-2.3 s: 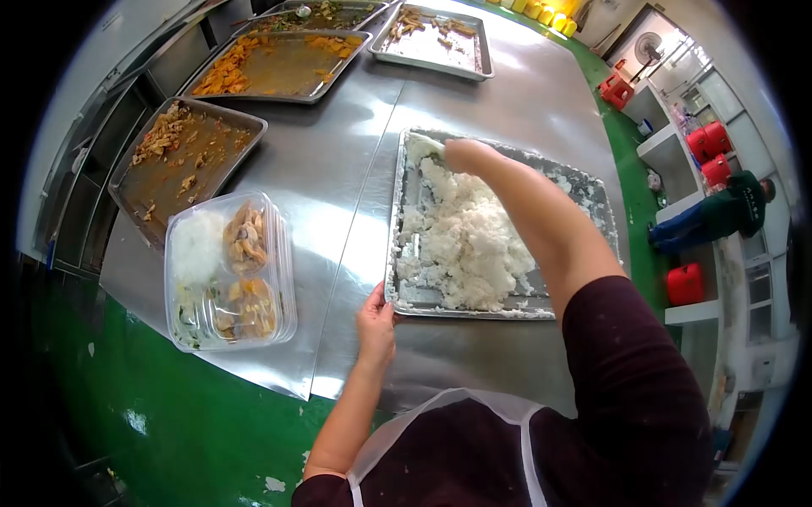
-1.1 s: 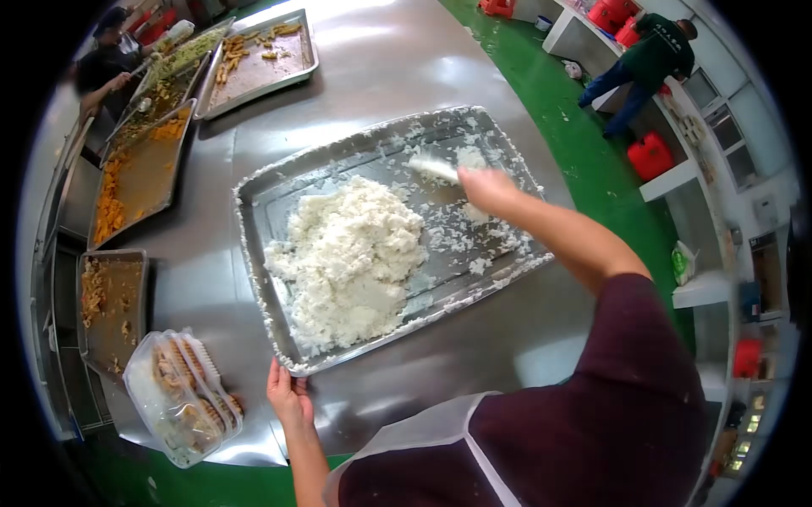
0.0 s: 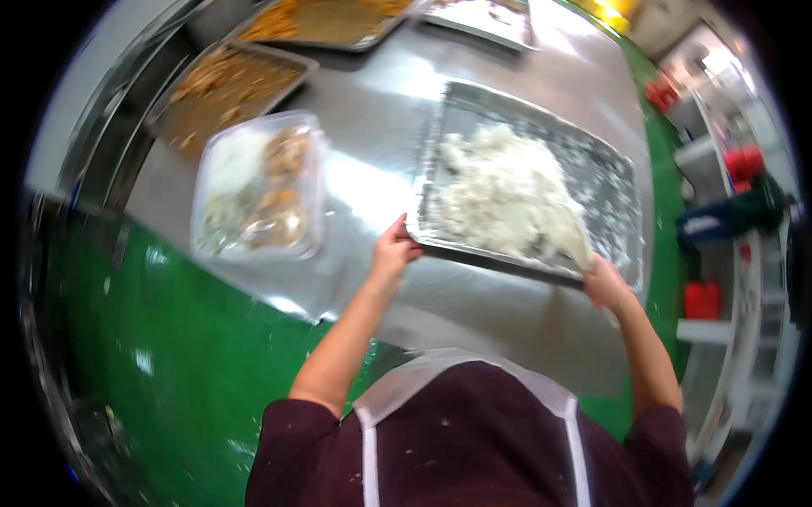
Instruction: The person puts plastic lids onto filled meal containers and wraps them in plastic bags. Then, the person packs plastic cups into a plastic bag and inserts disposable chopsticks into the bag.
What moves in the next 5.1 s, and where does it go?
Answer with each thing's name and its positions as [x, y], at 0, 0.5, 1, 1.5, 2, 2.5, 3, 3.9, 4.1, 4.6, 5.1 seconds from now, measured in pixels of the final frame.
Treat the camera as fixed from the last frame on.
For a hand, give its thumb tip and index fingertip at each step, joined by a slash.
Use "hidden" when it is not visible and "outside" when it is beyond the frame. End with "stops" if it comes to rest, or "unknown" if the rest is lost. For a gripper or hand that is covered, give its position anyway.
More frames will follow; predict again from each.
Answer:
white plastic rice paddle: [584, 251] [564, 271] [564, 271] [564, 271] [564, 271] [564, 271] [564, 271] [564, 271] [564, 271] [564, 271] hidden
left hand: [412, 241]/[408, 215] [362, 249]/[379, 246] [370, 273]/[362, 258] [258, 338]/[272, 343] [175, 202]/[201, 198] [155, 185]/[178, 179] [165, 162]/[180, 150] [377, 262]/[380, 228] [512, 350]/[528, 323] [630, 424]/[641, 413] [678, 436]/[683, 431]
right hand: [584, 275]/[581, 264] [570, 269]/[586, 256] [503, 363]/[507, 346] [479, 367]/[477, 353] [341, 246]/[361, 219] [380, 205]/[405, 191] [438, 265]/[445, 254] [471, 378]/[469, 367] [526, 427]/[526, 417] [608, 478]/[609, 473] outside

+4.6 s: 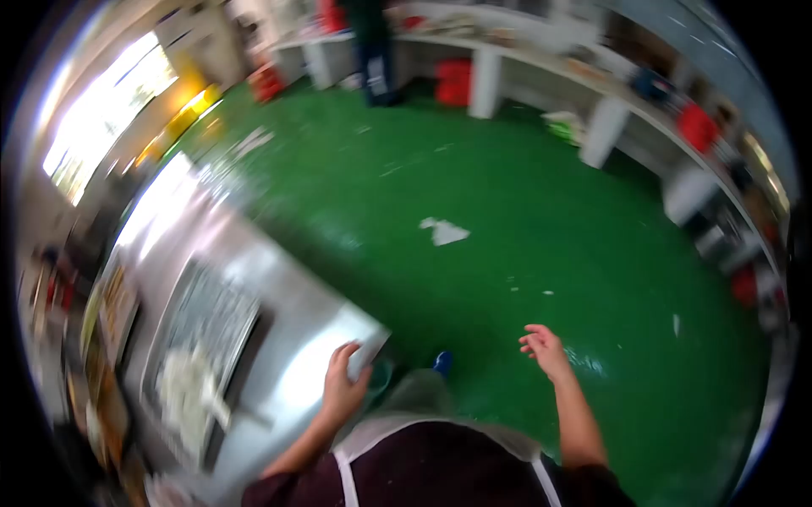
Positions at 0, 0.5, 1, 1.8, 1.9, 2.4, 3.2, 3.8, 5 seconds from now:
left hand: [368, 366]/[360, 344] [530, 180]/[527, 167] [540, 127]/[531, 118] [533, 61]/[528, 57] [529, 57]/[524, 53] [497, 16]/[495, 13] [525, 16]/[526, 13] [541, 12]/[543, 12] [552, 44]/[556, 48]
right hand: [532, 342]/[529, 334] [603, 402]/[605, 404] [607, 180]/[606, 182] [593, 122]/[593, 124] [583, 98]/[583, 100] [540, 31]/[541, 29] [546, 39]/[545, 39] [567, 25]/[564, 26] [571, 31]/[570, 33]

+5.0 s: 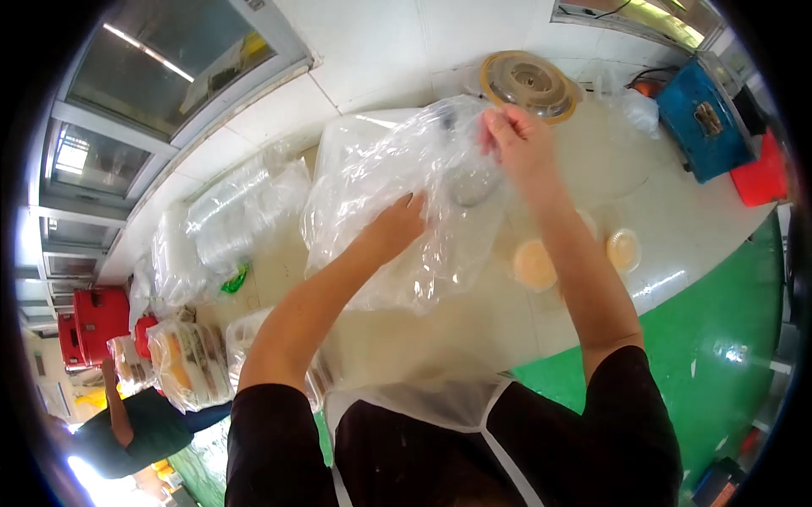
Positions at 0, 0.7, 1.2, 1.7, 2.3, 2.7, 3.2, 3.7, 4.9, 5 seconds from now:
large clear plastic bag: [403, 203] [373, 202] [401, 207] [387, 215] [373, 178] stops
stack of clear plastic lids: [381, 184] [381, 184] [381, 184] [351, 227] [354, 337] [374, 347] [370, 353] [365, 360] [316, 371] [285, 375]
left hand: [409, 227]/[431, 217] [405, 215]/[404, 212] [335, 241]/[332, 238] [266, 277]/[253, 231] [310, 360]/[250, 311] [351, 355]/[329, 319] [354, 375]/[327, 330] [344, 347]/[318, 324] [288, 373]/[258, 350] [263, 384]/[237, 359]
right hand: [487, 116]/[479, 128] [440, 120]/[438, 130] [422, 87]/[427, 84] [396, 199]/[398, 122] [406, 274]/[427, 204] [348, 350]/[357, 324] [357, 355]/[365, 358] [357, 363]/[367, 361] [432, 301]/[438, 293] [441, 316]/[446, 307]

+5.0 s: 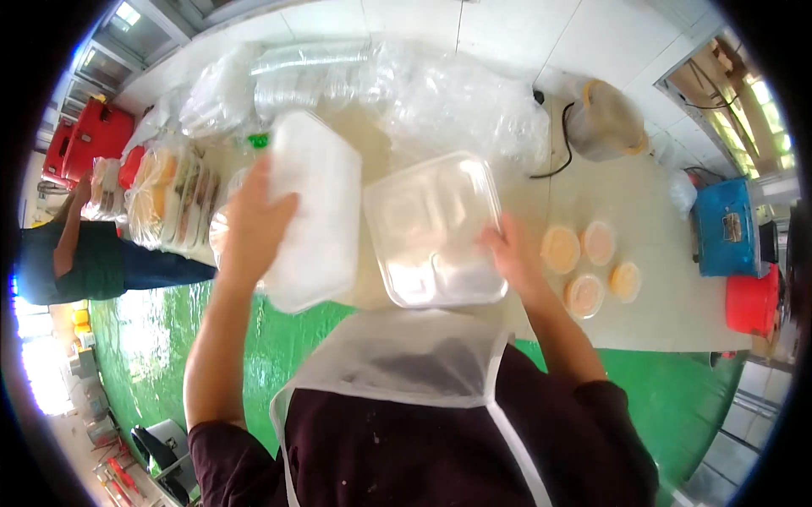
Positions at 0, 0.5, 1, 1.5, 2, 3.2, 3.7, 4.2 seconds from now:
stack of clear plastic lids: [311, 209] [434, 91] [434, 91] [434, 91] [434, 91] hidden hidden hidden
clear plastic lid: [435, 231] [513, 229] [474, 236] [472, 231] [423, 204] [229, 395] [291, 491] [383, 503]
left hand: [290, 198]/[272, 164] [468, 105]/[472, 113] [402, 157]/[423, 159] [398, 189]/[413, 163] [405, 207]/[395, 147] [200, 468]/[203, 464] [272, 490]/[264, 494] outside/[365, 487]
right hand: [489, 230]/[492, 228] [564, 236]/[561, 228] [524, 208]/[515, 191] [522, 198]/[514, 182] [400, 233]/[449, 127] [199, 277]/[206, 268] [260, 492]/[260, 485] [363, 501]/[372, 502]

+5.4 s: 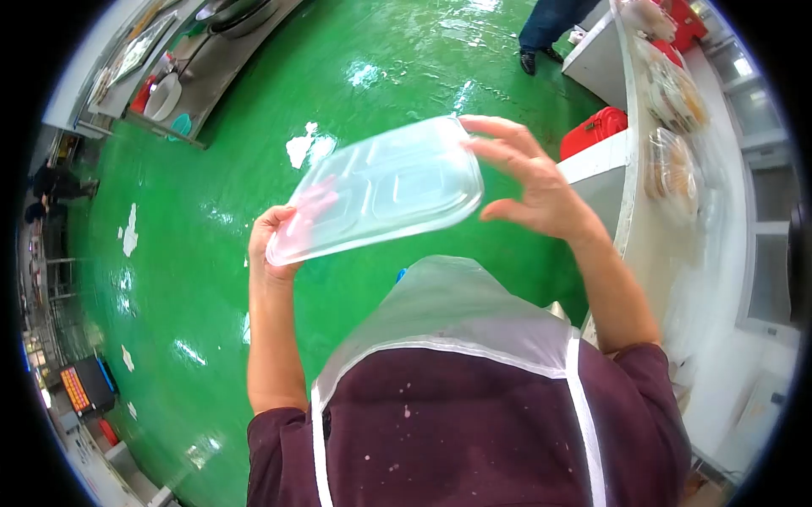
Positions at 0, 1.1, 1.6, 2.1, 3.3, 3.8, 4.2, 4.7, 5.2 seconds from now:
clear plastic lid: [378, 190] [479, 244] [493, 230] [649, 208] [464, 69] [224, 44] [122, 101] [90, 136] [79, 146]
left hand: [284, 206]/[311, 193] [464, 193]/[445, 174] [484, 184]/[450, 138] [614, 217]/[624, 172] [408, 48]/[408, 57] [207, 73]/[201, 75] [120, 123]/[116, 120] [78, 175]/[80, 179] [67, 171]/[69, 171]
right hand: [485, 193]/[467, 154] [489, 201]/[488, 211] [524, 208]/[530, 200] [652, 249]/[659, 247] [705, 218]/[713, 216] outside [172, 58]/[178, 68] [96, 110]/[97, 108] [99, 102]/[101, 104]

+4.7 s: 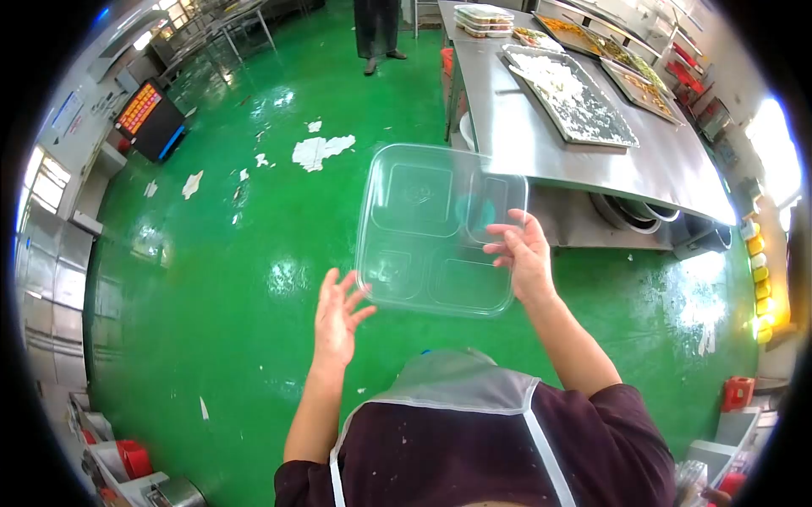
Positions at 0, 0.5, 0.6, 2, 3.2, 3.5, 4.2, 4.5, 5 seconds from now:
clear plastic lid: [441, 231] [397, 86] [374, 70] [497, 15] [570, 33] [555, 32] [510, 22] [494, 30] [488, 28]
filled compartment meal container: [537, 39] [537, 39] [537, 39] [537, 39] [537, 43] [534, 38] [496, 33] [481, 47] [474, 29]
left hand: [344, 289]/[338, 271] [341, 91]/[342, 91] [327, 78]/[327, 80] [497, 6]/[500, 10] [531, 34]/[530, 37] [531, 30]/[530, 31] [481, 26]/[480, 27] [462, 43]/[459, 46] [458, 27]/[460, 33]
right hand: [511, 232]/[512, 214] [491, 94]/[487, 99] [499, 90]/[497, 92] [526, 41]/[531, 43] [566, 44]/[563, 44] [561, 44]/[558, 42] [530, 31]/[527, 32] [516, 35]/[514, 38] [513, 29]/[511, 31]

